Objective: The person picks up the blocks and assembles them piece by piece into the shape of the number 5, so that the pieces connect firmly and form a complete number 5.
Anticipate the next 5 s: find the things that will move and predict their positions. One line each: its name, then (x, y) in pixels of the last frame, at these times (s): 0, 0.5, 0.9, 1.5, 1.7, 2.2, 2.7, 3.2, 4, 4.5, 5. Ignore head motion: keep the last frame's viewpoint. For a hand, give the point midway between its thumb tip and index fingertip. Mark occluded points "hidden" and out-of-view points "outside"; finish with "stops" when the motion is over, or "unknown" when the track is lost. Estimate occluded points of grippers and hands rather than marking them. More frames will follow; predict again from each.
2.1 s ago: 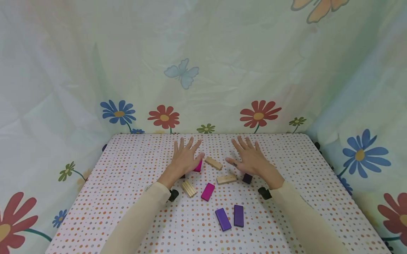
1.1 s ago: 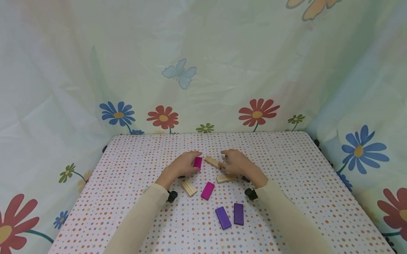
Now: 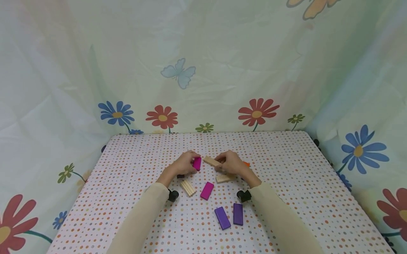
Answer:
magenta rectangular block: (196, 164) (198, 162) (205, 165) (207, 165) stops
natural wood block: (212, 162) (217, 162) (220, 163) (220, 162) (220, 161) stops
left hand: (208, 164) (208, 163) (216, 165) (216, 164) (216, 164) (217, 163) (217, 163) (218, 161) (214, 157) (220, 169) (220, 183)
right hand: (224, 164) (228, 163) (233, 163) (233, 162) (232, 160) (232, 158) (232, 158) (233, 157) (240, 155) (238, 161) (236, 171)

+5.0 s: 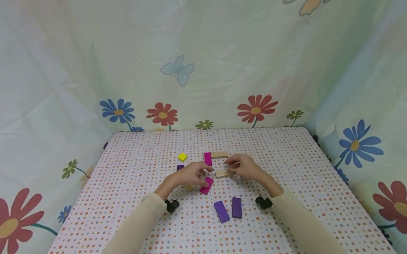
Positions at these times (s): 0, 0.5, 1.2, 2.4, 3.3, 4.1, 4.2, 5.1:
magenta rectangular block: (207, 186) (207, 185) (207, 185) (208, 176) (208, 176) (209, 174) stops
left hand: (220, 178) (220, 186) (219, 187) (221, 176) (218, 178) (219, 176) stops
right hand: (235, 167) (235, 173) (237, 173) (237, 176) (236, 176) (235, 174) (234, 174) (233, 171)

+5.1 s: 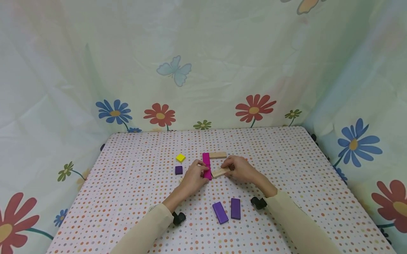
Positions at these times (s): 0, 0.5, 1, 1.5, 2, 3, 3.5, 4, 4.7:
small orange square block: (243, 160) (243, 160) (243, 160) (243, 160) (243, 160) (242, 161) (242, 159) (238, 155) (234, 156)
right hand: (231, 172) (232, 171) (231, 171) (238, 163) (248, 159) (248, 161) (248, 159) (244, 156) (240, 156)

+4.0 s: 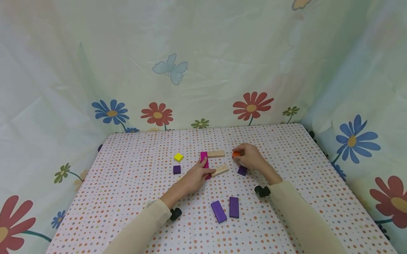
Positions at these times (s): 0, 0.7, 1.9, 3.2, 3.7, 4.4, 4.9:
small orange square block: (236, 154) (232, 154) (229, 153) stops
right hand: (242, 155) (238, 154) (240, 153) (238, 151) (240, 151) (246, 164) (250, 170)

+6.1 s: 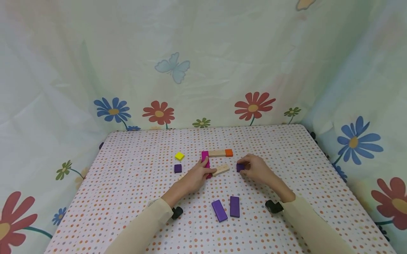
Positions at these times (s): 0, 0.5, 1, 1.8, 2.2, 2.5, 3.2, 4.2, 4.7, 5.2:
purple rectangular block: (235, 206) (235, 206) (235, 206) (235, 206) (235, 206) (235, 206) (235, 206) (235, 204) (237, 188) (237, 186)
right hand: (248, 168) (244, 167) (240, 166) (240, 166) (240, 166) (242, 166) (242, 181) (238, 209) (241, 192) (240, 189)

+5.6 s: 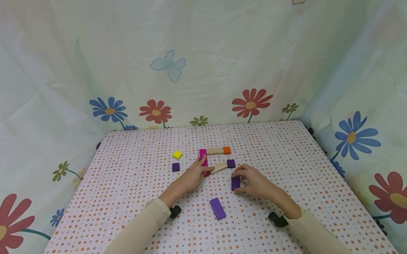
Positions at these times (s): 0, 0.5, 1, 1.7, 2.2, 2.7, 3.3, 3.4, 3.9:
right hand: (241, 185) (242, 181) (242, 180) (242, 180) (242, 180) (242, 179) (243, 176) (244, 173) (239, 165)

